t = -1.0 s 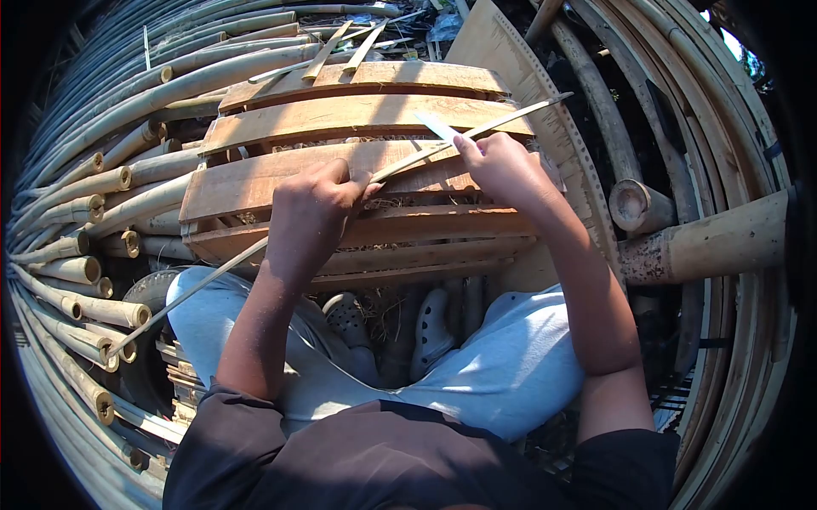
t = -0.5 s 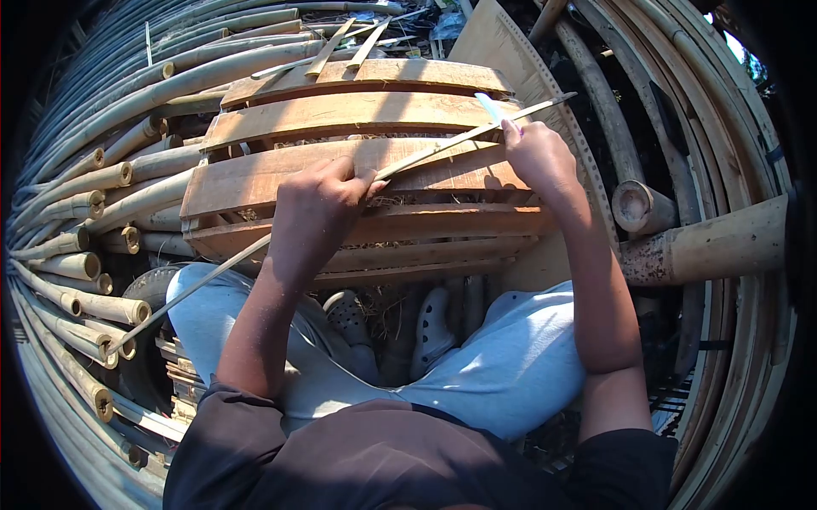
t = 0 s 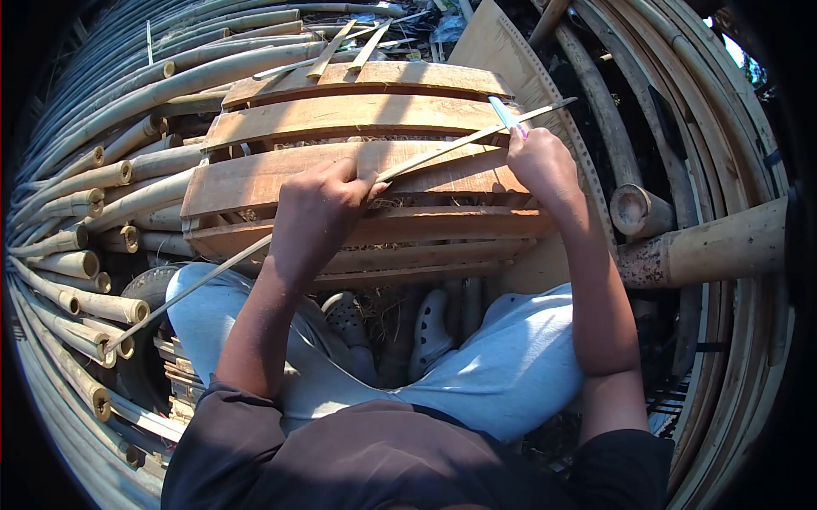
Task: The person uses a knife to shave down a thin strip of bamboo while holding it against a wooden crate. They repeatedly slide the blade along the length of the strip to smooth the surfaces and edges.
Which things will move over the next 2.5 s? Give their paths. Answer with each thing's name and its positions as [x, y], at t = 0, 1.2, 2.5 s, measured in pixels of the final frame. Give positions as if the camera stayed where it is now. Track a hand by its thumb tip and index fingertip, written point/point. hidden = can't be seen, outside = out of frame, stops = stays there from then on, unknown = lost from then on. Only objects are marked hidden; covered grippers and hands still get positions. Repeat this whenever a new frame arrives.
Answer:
small knife with light blue blade: [509, 120] [490, 122] [514, 117]
right hand: [513, 132]/[523, 152] [491, 136]/[502, 161] [513, 130]/[522, 156]

